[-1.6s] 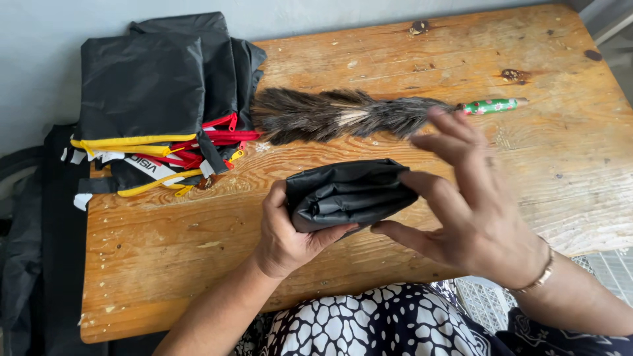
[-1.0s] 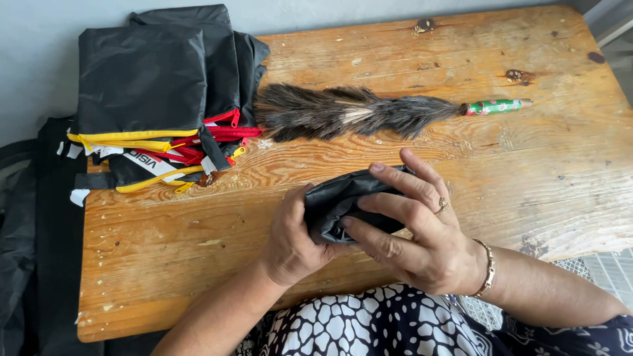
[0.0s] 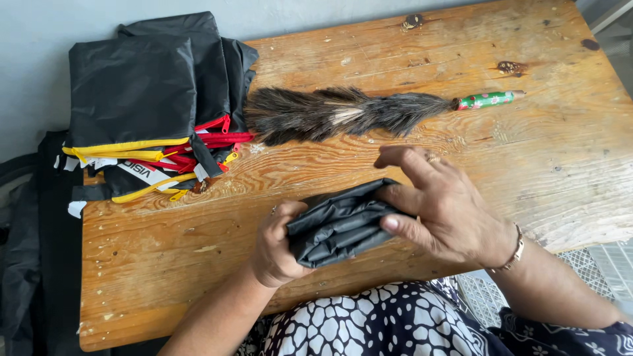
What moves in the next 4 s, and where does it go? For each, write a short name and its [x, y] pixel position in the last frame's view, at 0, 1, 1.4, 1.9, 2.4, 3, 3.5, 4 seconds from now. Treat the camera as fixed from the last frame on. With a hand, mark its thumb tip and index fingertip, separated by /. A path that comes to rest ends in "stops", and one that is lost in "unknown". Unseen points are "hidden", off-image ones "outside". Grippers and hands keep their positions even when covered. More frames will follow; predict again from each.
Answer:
folded black nylon fabric: [344, 223] [339, 209] [326, 210] [323, 212] [324, 209] [324, 205] stops
left hand: [324, 249]/[308, 219] [332, 244]/[311, 213] [291, 173]/[283, 187] [306, 182]/[270, 166] [349, 244]/[332, 180] [324, 224]/[329, 182] [344, 264]/[330, 188] [328, 266]/[325, 216]
right hand: [388, 224]/[379, 196] [383, 254]/[364, 187] [331, 167]/[349, 129] [304, 237]/[310, 166] [318, 216]/[315, 162] [336, 261]/[325, 214] [345, 253]/[329, 218] [354, 256]/[330, 218]

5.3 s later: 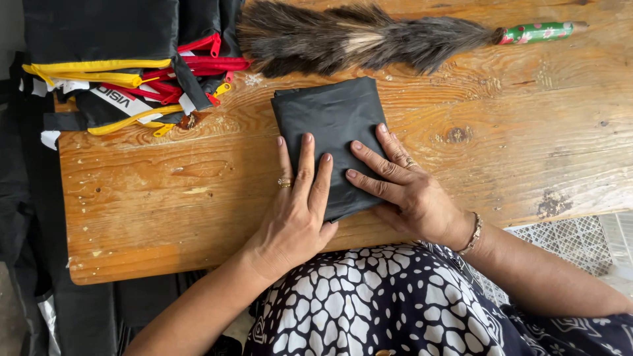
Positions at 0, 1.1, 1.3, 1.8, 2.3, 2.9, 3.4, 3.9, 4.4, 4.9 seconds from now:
folded black nylon fabric: [333, 148] [348, 144] [361, 118] [376, 118] [384, 100] [372, 115] [348, 132] [350, 135] [356, 128] [359, 128]
left hand: [339, 221]/[327, 157] [355, 153]/[271, 107] [374, 165]/[334, 100] [370, 131]/[342, 106] [369, 143]/[325, 96] [343, 131]/[311, 95] [307, 82]/[266, 49] [288, 116]/[282, 107] [293, 111]/[298, 93] [295, 106]/[291, 103]
right hand: [369, 202]/[350, 174] [363, 158]/[369, 104] [379, 170]/[402, 74] [371, 146]/[392, 50] [396, 167]/[416, 23] [405, 120]/[420, 78] [371, 112]/[380, 93] [379, 102]/[384, 90] [394, 100]/[395, 88] [398, 98]/[399, 85]

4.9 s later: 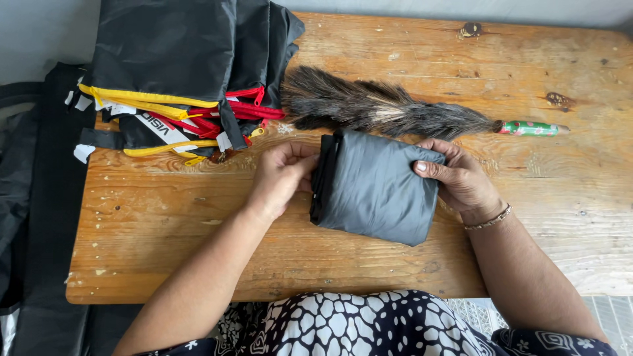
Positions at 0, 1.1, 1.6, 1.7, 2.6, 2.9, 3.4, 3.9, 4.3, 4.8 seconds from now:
folded black nylon fabric: [376, 186] [356, 174] [354, 169] [350, 159] [354, 153] [350, 155] [342, 156] [339, 160] [362, 198] [359, 219]
left hand: [321, 159]/[317, 155] [321, 140]/[308, 134] [319, 130]/[310, 129] [310, 115]/[304, 121] [294, 123]/[292, 121] [293, 125]/[290, 124] [296, 124]/[289, 131] [293, 124]/[284, 131] [340, 151]/[320, 150] [365, 177]/[339, 167]
right hand: [413, 165]/[414, 154] [411, 138]/[406, 124] [470, 150]/[439, 131] [455, 170]/[443, 140] [402, 203]/[405, 192] [405, 207]/[428, 208] [388, 194]/[411, 180] [393, 195]/[410, 199] [389, 203]/[412, 160] [382, 200]/[403, 189]

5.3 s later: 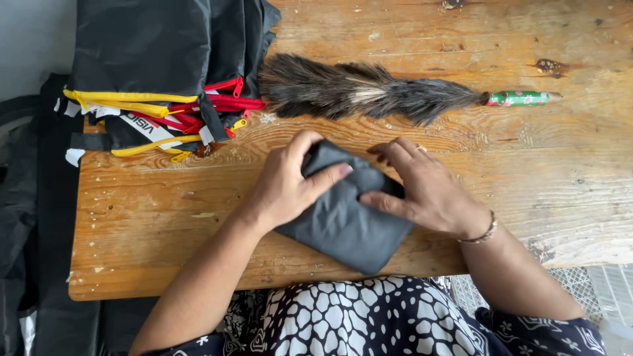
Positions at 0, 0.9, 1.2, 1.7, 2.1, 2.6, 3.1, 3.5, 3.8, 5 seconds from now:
folded black nylon fabric: [344, 206] [345, 167] [371, 137] [360, 150] [367, 154] [376, 158] [372, 162] [379, 162] [388, 164] [384, 158]
left hand: [346, 167]/[327, 144] [326, 160]/[293, 104] [359, 202]/[339, 138] [348, 186]/[331, 153] [352, 191]/[334, 153] [353, 171]/[340, 161] [324, 165]/[307, 169] [385, 152]/[366, 157] [387, 138]/[377, 147] [420, 191]/[389, 155]
right hand: [361, 201]/[370, 154] [359, 183]/[362, 168] [378, 172]/[383, 155] [384, 187]/[391, 133] [393, 182]/[400, 131] [401, 187]/[395, 133] [405, 188]/[391, 143] [403, 190]/[389, 141] [404, 189]/[389, 156] [401, 192]/[394, 164]

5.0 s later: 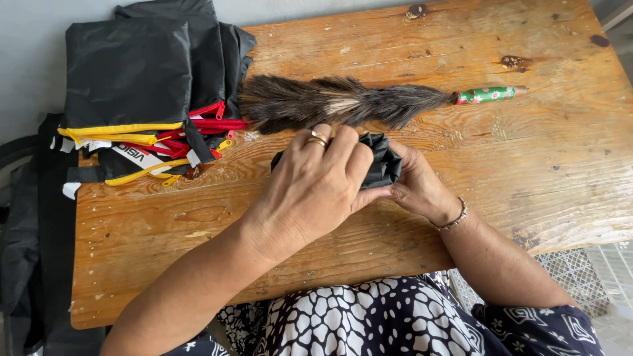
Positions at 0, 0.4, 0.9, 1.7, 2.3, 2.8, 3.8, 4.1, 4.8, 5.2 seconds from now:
folded black nylon fabric: [356, 163] [353, 165] [356, 170] [352, 167] [322, 200] [317, 206] [312, 204] [311, 204] [309, 203] [316, 207]
left hand: [391, 190]/[356, 159] [399, 186]/[349, 174] [386, 198]/[364, 155] [389, 174]/[351, 143] [303, 139]/[293, 136] [295, 149]/[285, 158] [329, 185]/[321, 148] [327, 191]/[316, 152] [321, 185]/[302, 151] [324, 193]/[302, 149]
right hand: [376, 193]/[370, 168] [372, 197]/[361, 159] [370, 199]/[362, 166] [373, 186]/[380, 144] [357, 172]/[357, 128] [313, 232]/[317, 163] [349, 169]/[356, 129] [293, 265]/[298, 184] [325, 211]/[340, 128] [337, 194]/[324, 175]

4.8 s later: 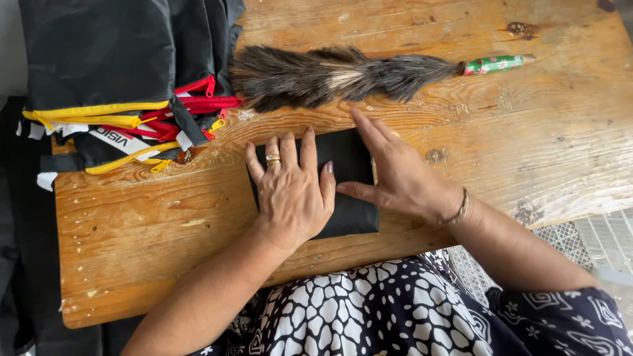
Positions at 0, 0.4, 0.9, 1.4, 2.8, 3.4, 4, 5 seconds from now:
folded black nylon fabric: [316, 186] [324, 189] [320, 170] [325, 172] [325, 179] [327, 180] [347, 168] [331, 189]
left hand: [329, 166]/[307, 129] [334, 175]/[309, 127] [330, 226]/[312, 133] [311, 195]/[321, 158] [370, 222]/[343, 148] [312, 230]/[337, 160] [309, 191]/[287, 116] [312, 150]/[290, 162]
right hand: [335, 193]/[348, 103] [345, 176]/[329, 156] [365, 184]/[346, 159] [372, 211]/[348, 161] [338, 209]/[351, 141] [361, 234]/[334, 173] [394, 190]/[387, 145] [341, 180]/[348, 124]

